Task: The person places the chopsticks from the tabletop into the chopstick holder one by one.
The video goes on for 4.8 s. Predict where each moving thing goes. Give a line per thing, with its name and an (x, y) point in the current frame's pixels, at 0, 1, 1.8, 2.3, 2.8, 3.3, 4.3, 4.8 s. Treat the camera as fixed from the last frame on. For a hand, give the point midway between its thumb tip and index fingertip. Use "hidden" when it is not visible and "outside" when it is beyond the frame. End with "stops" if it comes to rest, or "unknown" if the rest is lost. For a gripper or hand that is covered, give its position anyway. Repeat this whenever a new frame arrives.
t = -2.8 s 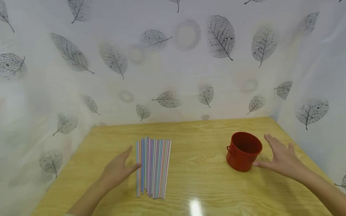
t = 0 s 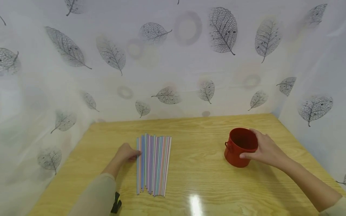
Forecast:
light blue chopstick: (138, 166) (134, 164) (139, 157) (153, 147) (164, 136) (180, 125) (203, 118) (213, 120)
left hand: (137, 155) (134, 154) (133, 145) (144, 137) (154, 125) (170, 115) (191, 109) (206, 111)

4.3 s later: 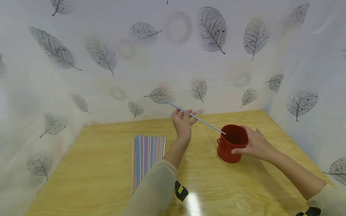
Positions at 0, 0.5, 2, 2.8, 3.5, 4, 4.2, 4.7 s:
light blue chopstick: (195, 117) (205, 118) (220, 127) stops
left hand: (184, 108) (198, 109) (202, 126) (180, 133) (153, 139) (135, 143) (130, 144) (132, 154)

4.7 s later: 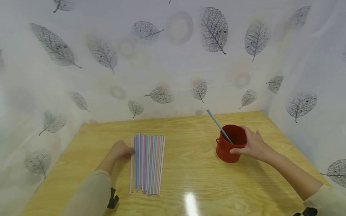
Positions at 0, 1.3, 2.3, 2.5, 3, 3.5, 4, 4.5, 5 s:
pale pink chopstick: (131, 166) (135, 156) (149, 134) (155, 131) (175, 125) (196, 121) (210, 125) (218, 127) (218, 127)
left hand: (132, 153) (132, 146) (141, 129) (145, 127) (164, 119) (186, 113) (208, 117) (215, 127) (210, 134)

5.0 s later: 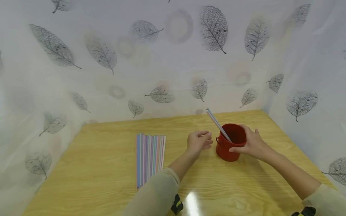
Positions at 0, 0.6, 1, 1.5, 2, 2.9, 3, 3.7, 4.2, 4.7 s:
orange chopstick: (136, 164) (136, 164) (136, 164) (136, 164) (136, 164) (136, 165) (135, 165) (133, 163) (134, 157) (141, 152)
left hand: (210, 133) (187, 139) (169, 140) (149, 142) (134, 146) (137, 153) (137, 154) (134, 149) (132, 145) (135, 140)

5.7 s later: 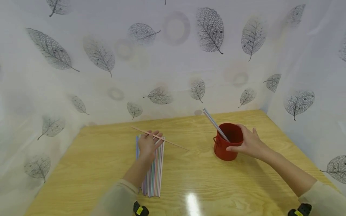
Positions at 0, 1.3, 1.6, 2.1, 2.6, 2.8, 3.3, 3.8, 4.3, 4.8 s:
orange chopstick: (160, 139) (196, 124) (201, 123) (209, 123) (216, 127) stops
left hand: (151, 132) (187, 118) (193, 116) (209, 119) (208, 123) (206, 125) (204, 136) (193, 145) (172, 146) (151, 146)

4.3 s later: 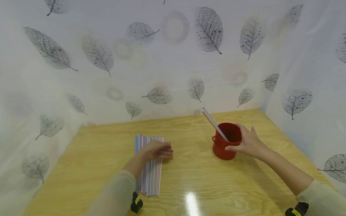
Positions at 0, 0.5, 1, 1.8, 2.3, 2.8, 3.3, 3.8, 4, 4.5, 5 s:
periwinkle blue chopstick: (136, 162) (136, 162) (136, 162) (136, 163) (137, 163) (136, 162) (135, 158) (142, 151) (145, 145) (152, 137) (160, 129)
left hand: (171, 146) (150, 145) (135, 150) (136, 154) (137, 156) (136, 156) (137, 148) (141, 141) (143, 137) (146, 131) (152, 122)

